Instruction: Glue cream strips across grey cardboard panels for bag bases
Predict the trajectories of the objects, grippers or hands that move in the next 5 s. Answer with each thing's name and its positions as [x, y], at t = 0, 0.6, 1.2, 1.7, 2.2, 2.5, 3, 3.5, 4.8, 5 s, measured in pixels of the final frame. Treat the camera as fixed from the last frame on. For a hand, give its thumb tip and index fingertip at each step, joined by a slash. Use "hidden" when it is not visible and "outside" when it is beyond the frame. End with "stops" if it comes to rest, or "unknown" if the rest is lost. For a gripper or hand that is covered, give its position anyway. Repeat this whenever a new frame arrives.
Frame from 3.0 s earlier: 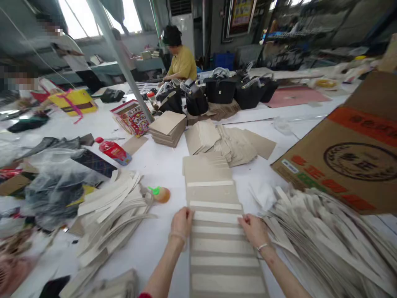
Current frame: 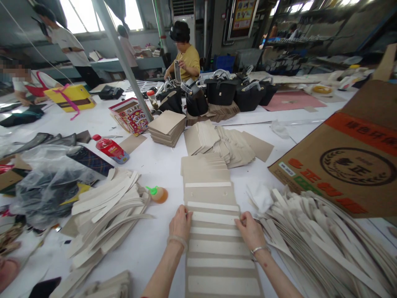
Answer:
cream strip: hidden hidden hidden [159, 238] [150, 241] [148, 241] [168, 251] [205, 233] [209, 192] [209, 192]
left hand: [189, 212]/[188, 214] [191, 230]/[198, 217] [148, 219]/[147, 219] [156, 238]/[160, 237] [155, 247]/[160, 226] [152, 242]/[159, 229] [142, 232]/[147, 212] [185, 233]/[179, 243] [192, 191]/[188, 198] [192, 190]/[188, 197]
right hand: [238, 219]/[240, 223] [242, 231]/[233, 223] [228, 238]/[225, 234] [158, 242]/[159, 239] [152, 242]/[153, 233] [154, 240]/[157, 232] [190, 234]/[190, 231] [229, 225]/[233, 228] [232, 192]/[232, 197] [232, 192]/[232, 197]

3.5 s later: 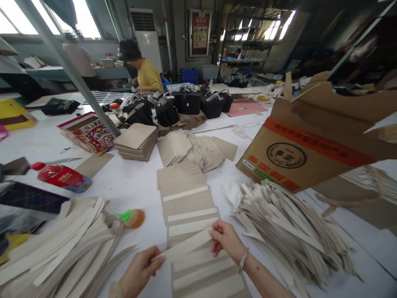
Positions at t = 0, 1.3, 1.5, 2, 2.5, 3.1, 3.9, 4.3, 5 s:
cream strip: [186, 246] [189, 199] stops
left hand: [166, 254]/[160, 267] [170, 204]/[167, 213] [170, 204]/[167, 212] [169, 204]/[167, 212] [167, 205]/[166, 212] [167, 207]/[166, 212] [167, 207]/[166, 212] [167, 207]/[166, 212] [168, 209]/[173, 208]
right hand: [208, 229]/[212, 231] [209, 195]/[210, 200] [209, 195]/[210, 200] [209, 195]/[210, 200] [208, 195]/[210, 201] [207, 196]/[210, 202] [208, 196]/[210, 201] [208, 196]/[209, 201] [208, 196]/[208, 198]

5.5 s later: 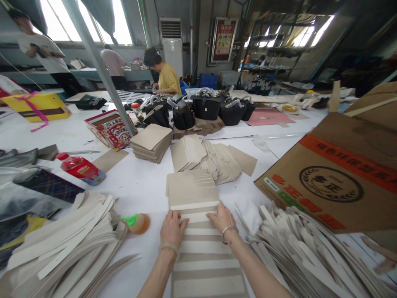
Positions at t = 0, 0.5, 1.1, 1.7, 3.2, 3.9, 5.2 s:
batch of grey cardboard panels with cream strips: [204, 256] [204, 256] [204, 256] [204, 256] [204, 256] outside outside
left hand: [185, 218]/[181, 219] [178, 220]/[179, 221] [191, 223]/[193, 207] [198, 242]/[197, 223] outside outside outside
right hand: [210, 213]/[216, 208] [219, 212]/[222, 215] [195, 225]/[196, 206] [201, 235]/[204, 216] outside outside outside

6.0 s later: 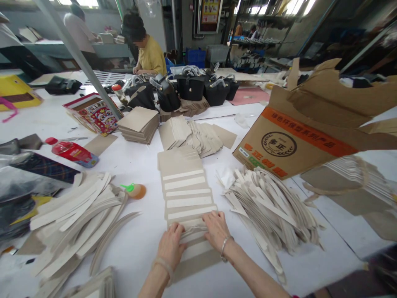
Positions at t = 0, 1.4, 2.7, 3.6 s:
batch of grey cardboard panels with cream strips: [192, 225] [190, 199] [184, 188] [188, 205]
left hand: [181, 248]/[185, 235] [178, 205]/[181, 192] [177, 186]/[176, 180] [173, 215]/[178, 208]
right hand: [207, 235]/[204, 226] [201, 200]/[198, 192] [191, 181]/[190, 175] [202, 204]/[195, 195]

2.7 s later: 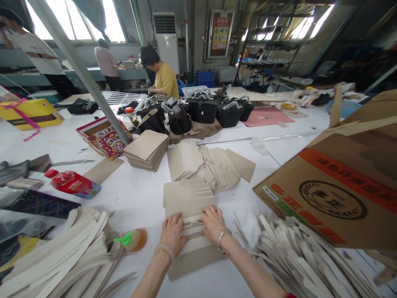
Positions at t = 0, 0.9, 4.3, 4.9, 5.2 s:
batch of grey cardboard panels with cream strips: [194, 240] [200, 282] hidden hidden hidden
batch of plain grey cardboard panels: [188, 197] [188, 197] [188, 197] [186, 211] [186, 218]
left hand: [185, 239]/[184, 229] outside/[186, 290] [183, 276]/[179, 255] [182, 198]/[175, 188] unknown
right hand: [203, 232]/[202, 223] [221, 284]/[210, 267] outside/[189, 297] [185, 201]/[186, 186] [187, 217]/[187, 199]

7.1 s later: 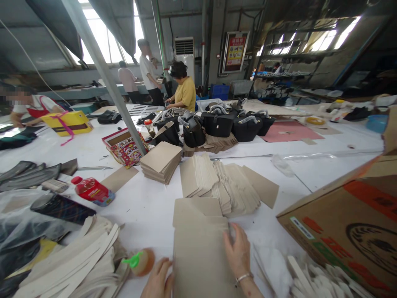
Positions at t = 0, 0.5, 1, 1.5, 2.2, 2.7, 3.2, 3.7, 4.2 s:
batch of plain grey cardboard panels: [200, 250] [199, 243] [192, 237] [190, 244] [185, 249] [186, 248] [187, 254] [189, 259] [189, 264]
left hand: [171, 265]/[172, 254] [178, 225]/[172, 222] [168, 231]/[163, 232] [167, 236]/[166, 225] [166, 244]/[164, 231] [165, 247]/[162, 231] [168, 255]/[164, 238] [173, 272]/[170, 253] [172, 277]/[171, 257]
right hand: [225, 233]/[229, 225] [220, 222]/[224, 227] [211, 219]/[213, 222] [207, 219]/[209, 222] [204, 221]/[207, 222] [208, 225]/[207, 220] [210, 230]/[210, 219] [211, 240]/[206, 227] [212, 246]/[208, 234]

